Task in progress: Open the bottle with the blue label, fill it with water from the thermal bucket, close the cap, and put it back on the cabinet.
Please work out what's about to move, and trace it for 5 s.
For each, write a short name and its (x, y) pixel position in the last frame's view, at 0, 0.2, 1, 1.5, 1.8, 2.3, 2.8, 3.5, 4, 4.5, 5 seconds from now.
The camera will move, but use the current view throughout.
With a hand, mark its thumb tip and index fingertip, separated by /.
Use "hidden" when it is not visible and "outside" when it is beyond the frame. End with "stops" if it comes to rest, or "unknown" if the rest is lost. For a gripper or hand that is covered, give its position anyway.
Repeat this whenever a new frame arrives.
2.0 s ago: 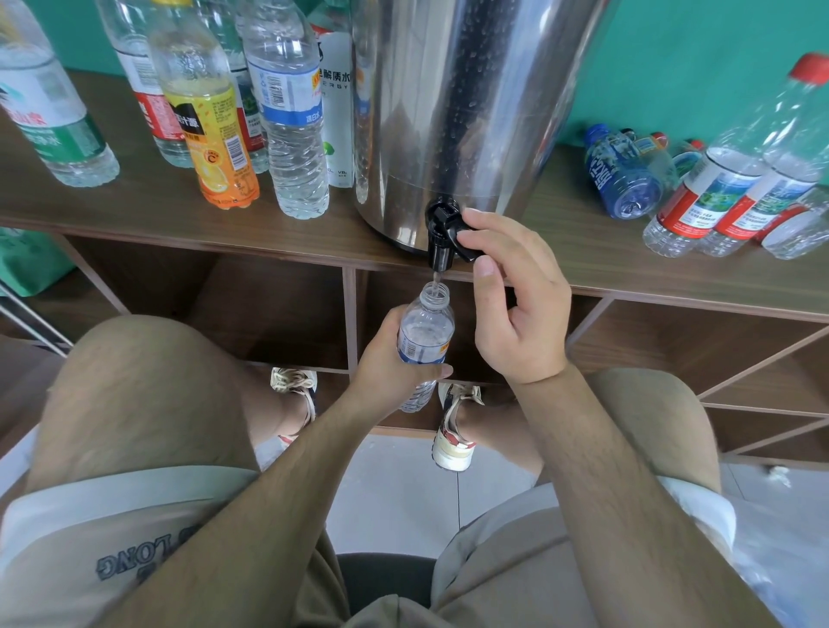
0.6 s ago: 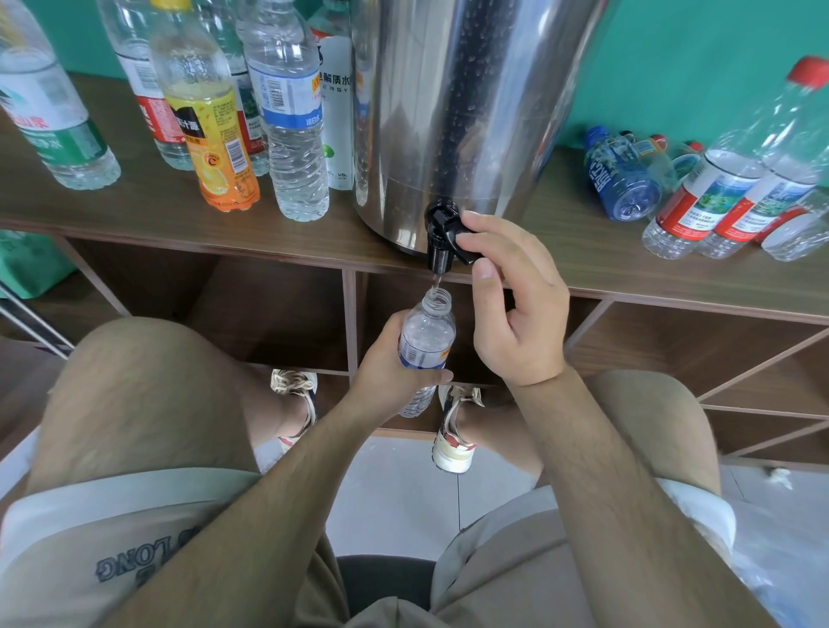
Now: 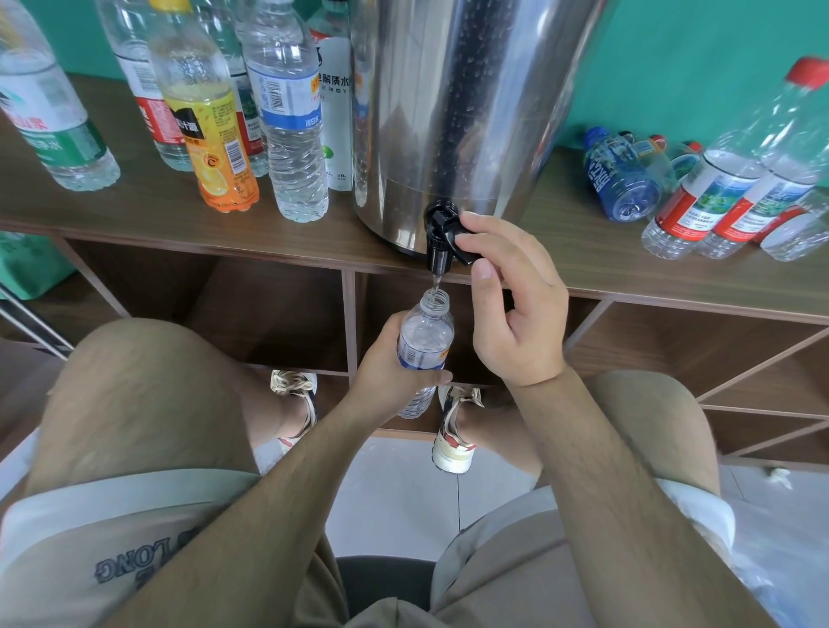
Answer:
white bottle cap: hidden hidden hidden hidden hidden hidden hidden (534, 260) (520, 257) (448, 296) (447, 306)
black tap lever: (457, 242) (458, 242) (457, 243) (458, 243) (456, 242) (456, 240) (452, 221) (445, 198) stops
right hand: (489, 254)/(467, 237) (489, 254)/(467, 238) (489, 254)/(466, 240) (481, 259)/(464, 240) (480, 258)/(459, 235) (486, 254)/(460, 235) (495, 226)/(461, 217) (518, 259)/(550, 232) (518, 260)/(514, 242) (448, 310)/(445, 284) (452, 312)/(433, 294)

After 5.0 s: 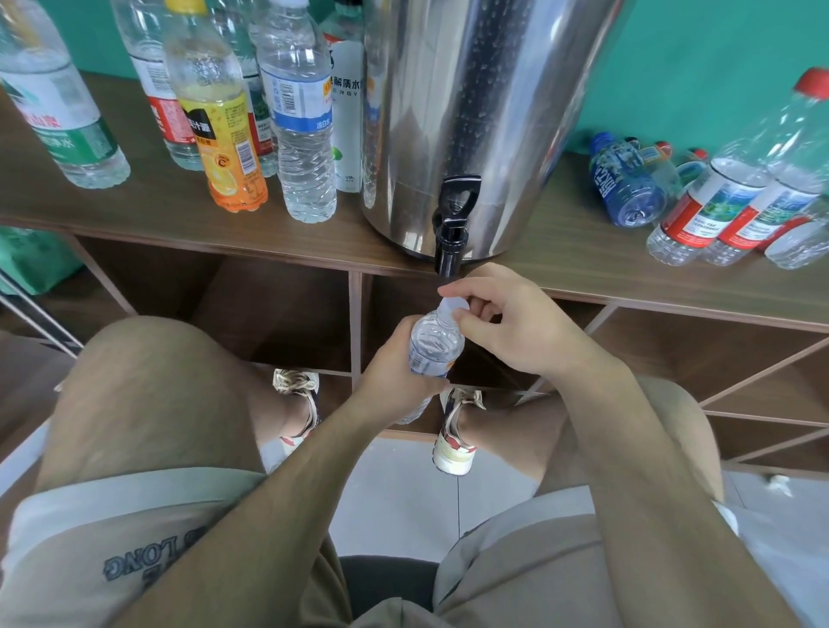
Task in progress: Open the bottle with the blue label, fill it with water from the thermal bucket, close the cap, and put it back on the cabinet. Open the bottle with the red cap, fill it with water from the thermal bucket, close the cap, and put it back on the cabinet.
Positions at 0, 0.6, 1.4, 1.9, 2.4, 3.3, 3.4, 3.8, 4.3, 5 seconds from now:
clear bottle with blue label: (433, 354) (467, 380) (179, 155) (121, 127) (104, 90) (119, 82) stops
white bottle cap: (453, 308) (507, 332) (278, 143) outside outside outside stops
clear bottle with red label: (707, 207) (707, 207) (707, 207) (707, 207) (707, 207) (707, 207) (707, 207) (707, 207) (716, 202) (603, 277)
left hand: (453, 381)/(434, 324) (474, 421)/(483, 356) (259, 188)/(173, 76) (197, 124)/(94, 65) (152, 155)/(68, 80) (362, 98)/(364, 12) (471, 129)/(483, 48) (719, 207)/(729, 144) (787, 186)/(741, 118) (703, 292)/(710, 191)
right hand: (458, 314)/(440, 297) (489, 315)/(528, 338) outside/(216, 24) outside (45, 7)/outside (386, 1)/(381, 13) (525, 45)/(516, 46) (741, 205)/(754, 181) outside (768, 103)/(757, 194)

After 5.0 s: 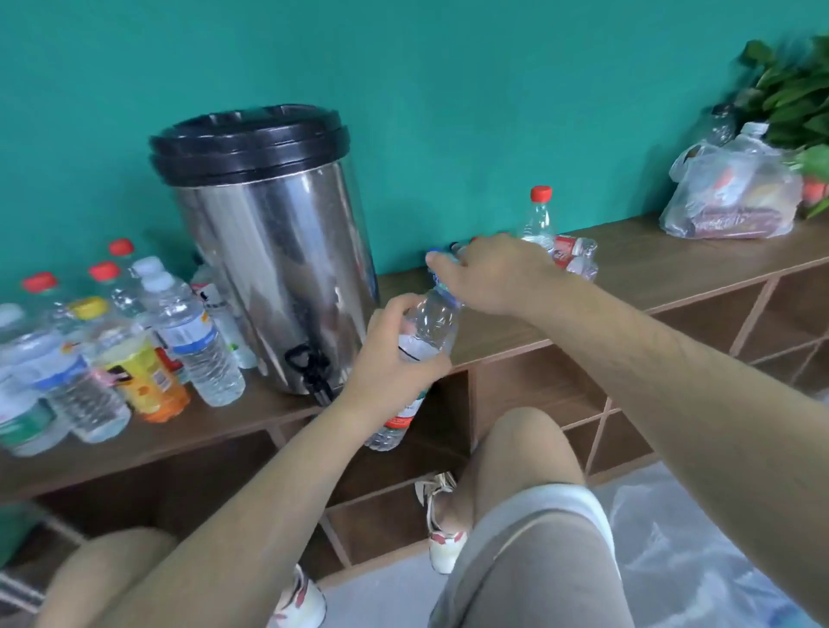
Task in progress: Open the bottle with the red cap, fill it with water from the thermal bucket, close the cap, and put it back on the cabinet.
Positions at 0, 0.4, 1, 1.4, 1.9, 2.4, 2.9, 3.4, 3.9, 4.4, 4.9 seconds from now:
clear bottle with red label: (412, 366) (308, 483) (320, 514) (339, 485) (337, 478) (335, 469) stops
red bottle cap: hidden hidden (349, 382) (403, 359) (387, 367) stops
black tap lever: (303, 360) (303, 360) (303, 360) (303, 360) (303, 360) (304, 357) (308, 371) (326, 381) stops
left hand: (447, 360)/(430, 302) (366, 449)/(335, 404) (358, 493)/(346, 454) (376, 473)/(345, 437) (371, 467)/(339, 432) (371, 456)/(341, 427) stops
right hand: (432, 251)/(472, 285) (325, 351)/(375, 382) (359, 392)/(337, 385) (395, 365)/(405, 356) (360, 362)/(358, 341) (302, 367)/(288, 355) (317, 369)/(303, 357) (318, 395)/(318, 385) (344, 389)/(328, 379) (333, 380)/(325, 380) (323, 391)/(323, 381)

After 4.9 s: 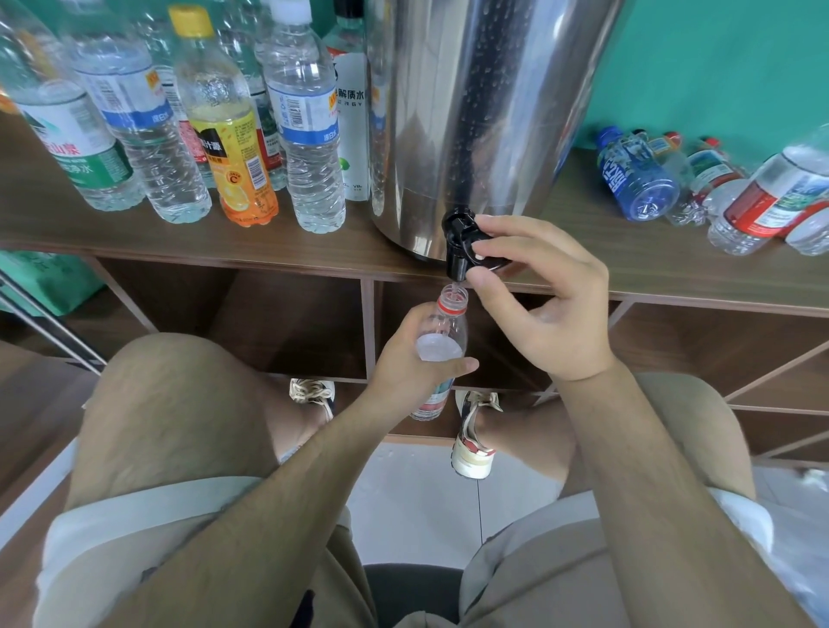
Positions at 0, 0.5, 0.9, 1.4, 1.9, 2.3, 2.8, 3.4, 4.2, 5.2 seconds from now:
left hand: (478, 357)/(444, 305) (477, 356)/(444, 304) (477, 356)/(445, 303) (480, 357)/(449, 303) (477, 368)/(440, 306) (469, 374)/(438, 324) stops
right hand: (482, 261)/(481, 247) (482, 258)/(481, 245) (497, 264)/(495, 228) (436, 318)/(450, 301) (433, 310)/(449, 300) (435, 311)/(450, 299) (477, 270)/(482, 240) (497, 260)/(483, 252) stops

